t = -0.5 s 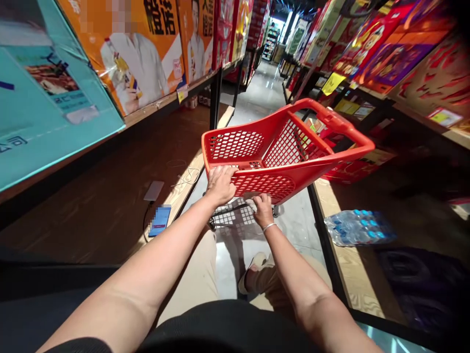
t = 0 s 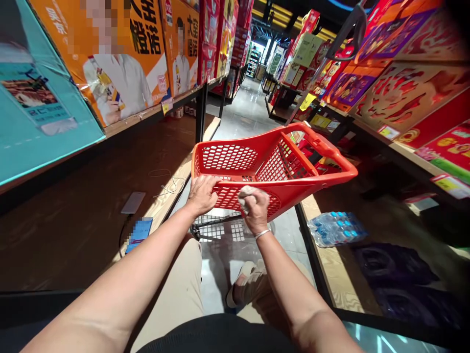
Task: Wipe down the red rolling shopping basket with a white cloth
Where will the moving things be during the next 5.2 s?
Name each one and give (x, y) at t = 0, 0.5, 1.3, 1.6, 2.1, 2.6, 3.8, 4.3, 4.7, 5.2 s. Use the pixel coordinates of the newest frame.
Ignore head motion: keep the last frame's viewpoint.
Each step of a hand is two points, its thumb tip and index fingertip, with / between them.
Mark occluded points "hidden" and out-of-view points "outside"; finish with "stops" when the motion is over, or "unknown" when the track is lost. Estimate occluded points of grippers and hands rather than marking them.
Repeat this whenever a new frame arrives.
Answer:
red rolling shopping basket: (257, 172) (259, 180) (265, 183) (266, 184) (265, 182) (265, 183) (260, 183) (252, 180) stops
white cloth: (248, 197) (287, 194) (335, 202) (284, 213) (274, 214) (245, 214) (267, 212) (262, 201) (258, 189) (258, 218)
left hand: (214, 192)/(221, 182) (215, 195)/(224, 186) (218, 195)/(224, 187) (218, 197)/(225, 187) (218, 198)/(224, 187) (218, 198)/(224, 187) (212, 188)/(210, 186) (211, 173)/(205, 181) (244, 195)/(248, 180) (240, 193)/(244, 181)
right hand: (245, 200)/(243, 196) (290, 194)/(287, 186) (313, 209)/(324, 201) (279, 220)/(283, 210) (275, 219)/(275, 212) (247, 218)/(243, 217) (263, 214)/(263, 211) unknown

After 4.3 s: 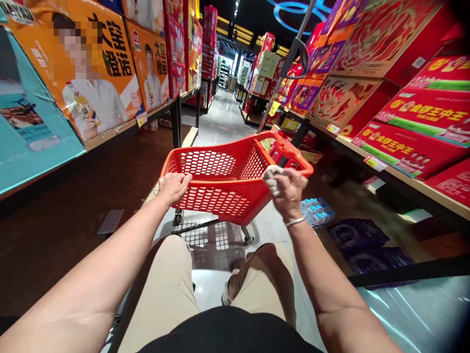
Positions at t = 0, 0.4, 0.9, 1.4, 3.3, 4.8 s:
red rolling shopping basket: (230, 178) (231, 176) (229, 177) (224, 177) (215, 188) (231, 186)
white cloth: (240, 195) (234, 185) (240, 213) (245, 205) (247, 168) (292, 145)
left hand: (192, 177)/(187, 185) (224, 192)/(226, 180) (220, 192)/(222, 180) (211, 186)/(208, 179) (224, 197)/(228, 191) (259, 213)/(257, 200)

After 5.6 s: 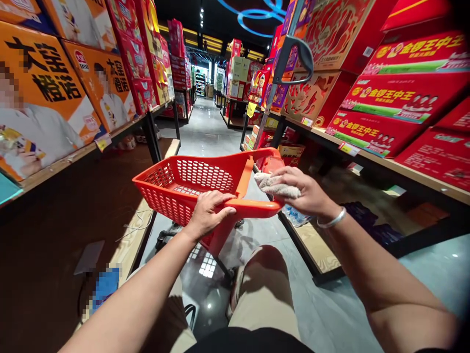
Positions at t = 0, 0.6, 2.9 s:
red rolling shopping basket: (209, 194) (211, 192) (214, 175)
white cloth: (275, 186) (247, 210) (257, 149)
left hand: (235, 207)/(234, 198) (233, 201)/(237, 193) (197, 162)/(200, 159)
right hand: (273, 193)/(269, 186) (244, 229)/(237, 226) (254, 152)/(255, 152)

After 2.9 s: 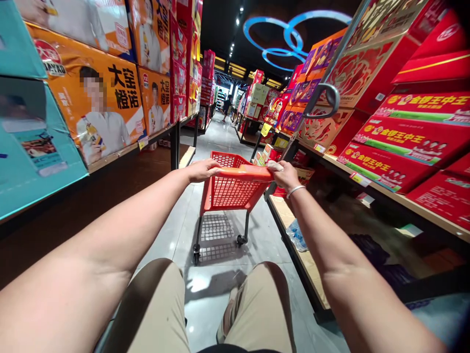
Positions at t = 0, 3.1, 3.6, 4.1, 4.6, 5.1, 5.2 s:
red rolling shopping basket: (231, 184) (214, 177) (220, 181) (227, 180) (232, 181) (229, 187) (227, 185)
white cloth: (274, 167) outside (260, 79) (243, 166) (233, 213) (236, 180) (243, 181)
left hand: (220, 170)/(221, 169) (236, 175)/(236, 174) (237, 178)/(236, 177) (231, 183)/(230, 177) (233, 183)/(223, 184) (217, 188)/(210, 187) (215, 189)/(209, 188)
right hand: (271, 169)/(271, 170) (261, 35)/(264, 30) (231, 98)/(234, 109) unknown

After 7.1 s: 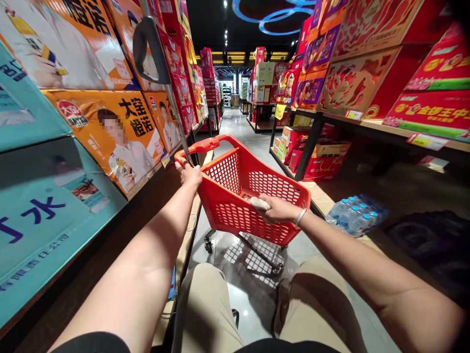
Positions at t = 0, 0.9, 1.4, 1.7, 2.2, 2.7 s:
red rolling shopping basket: (242, 196) (241, 212) (240, 216) (242, 221) (244, 226) (256, 230)
white cloth: (258, 204) (210, 166) (216, 166) (229, 203) (240, 182) (268, 190)
left hand: (201, 167)/(182, 159) (206, 184)/(185, 170) (209, 182)/(188, 165) (209, 184)/(192, 166) (213, 185)/(199, 163) (222, 187)/(210, 164)
right hand: (265, 216)/(257, 208) (215, 176)/(209, 172) (217, 179)/(209, 174) (230, 210)/(224, 201) (242, 186)/(235, 183) (253, 194)/(250, 193)

